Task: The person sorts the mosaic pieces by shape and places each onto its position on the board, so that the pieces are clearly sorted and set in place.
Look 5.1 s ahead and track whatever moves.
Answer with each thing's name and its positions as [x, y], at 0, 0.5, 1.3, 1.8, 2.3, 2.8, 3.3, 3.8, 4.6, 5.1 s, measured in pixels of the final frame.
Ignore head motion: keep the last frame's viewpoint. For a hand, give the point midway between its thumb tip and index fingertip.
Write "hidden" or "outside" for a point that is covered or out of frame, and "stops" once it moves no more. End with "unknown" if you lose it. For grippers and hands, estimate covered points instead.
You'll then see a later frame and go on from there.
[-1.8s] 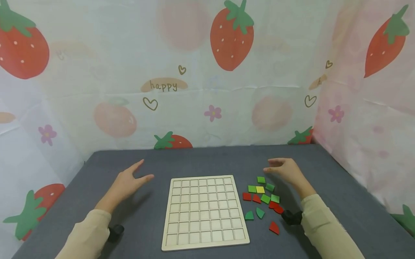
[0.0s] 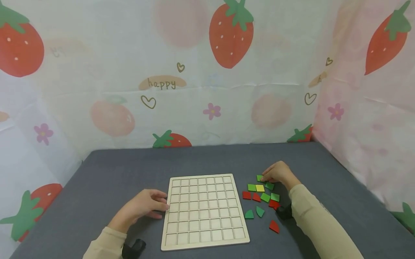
light green square tile: [261, 178] [260, 178] [243, 174] [226, 178] [209, 183] [197, 188] [186, 192] [179, 195] [176, 197] [175, 198]
right hand: [255, 175] [254, 174] [239, 168] [225, 172] [209, 177] [197, 181] [187, 185] [181, 187] [178, 190] [177, 191]

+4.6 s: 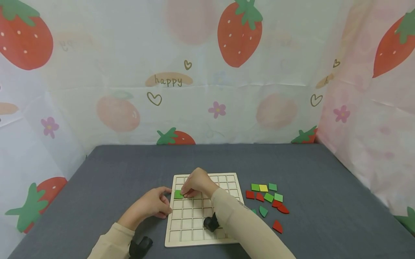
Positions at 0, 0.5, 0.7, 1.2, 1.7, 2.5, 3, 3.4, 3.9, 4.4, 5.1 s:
right hand: [181, 187] [181, 188] [180, 187] [186, 180] [204, 173] [235, 169] [250, 171] [259, 173] [266, 177] [268, 181] [268, 184]

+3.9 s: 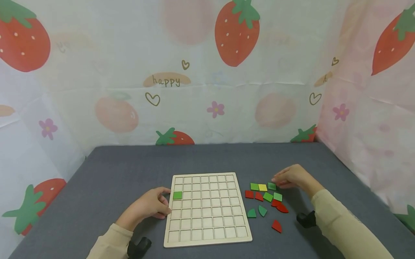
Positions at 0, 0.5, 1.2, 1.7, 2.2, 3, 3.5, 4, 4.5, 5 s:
darker green square tile: [272, 186] [272, 186] [272, 186] [272, 186] [269, 181] [242, 181] [226, 182] [215, 184] [203, 187] [195, 190]
right hand: [265, 176] [267, 180] [267, 183] [267, 181] [264, 177] [239, 175] [224, 177] [214, 178] [203, 181] [195, 184]

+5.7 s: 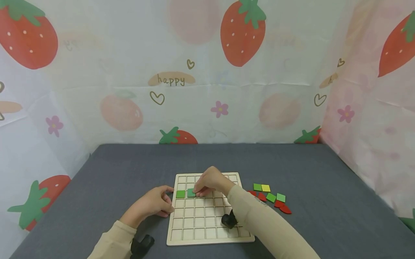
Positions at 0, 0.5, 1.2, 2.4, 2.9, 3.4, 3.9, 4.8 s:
right hand: [193, 186] [192, 187] [192, 185] [231, 172] [244, 173] [254, 176] [260, 179] [260, 185]

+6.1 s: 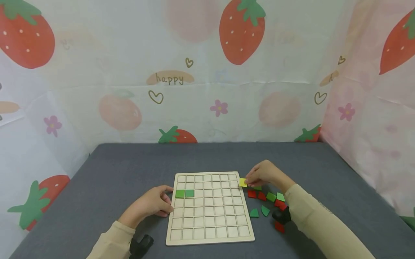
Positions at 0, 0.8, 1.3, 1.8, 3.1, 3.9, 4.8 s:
yellow square tile: [243, 183] [220, 185] [212, 187] [203, 189] [199, 192] stops
right hand: [240, 177] [219, 179] [211, 181] [202, 183] [199, 186] [221, 174] [248, 174]

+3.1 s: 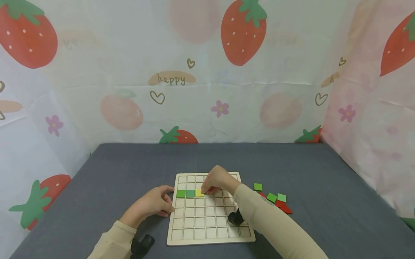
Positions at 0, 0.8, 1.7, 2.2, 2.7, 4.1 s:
right hand: [200, 186] [222, 175] [249, 174] [253, 179] [253, 183] [246, 179]

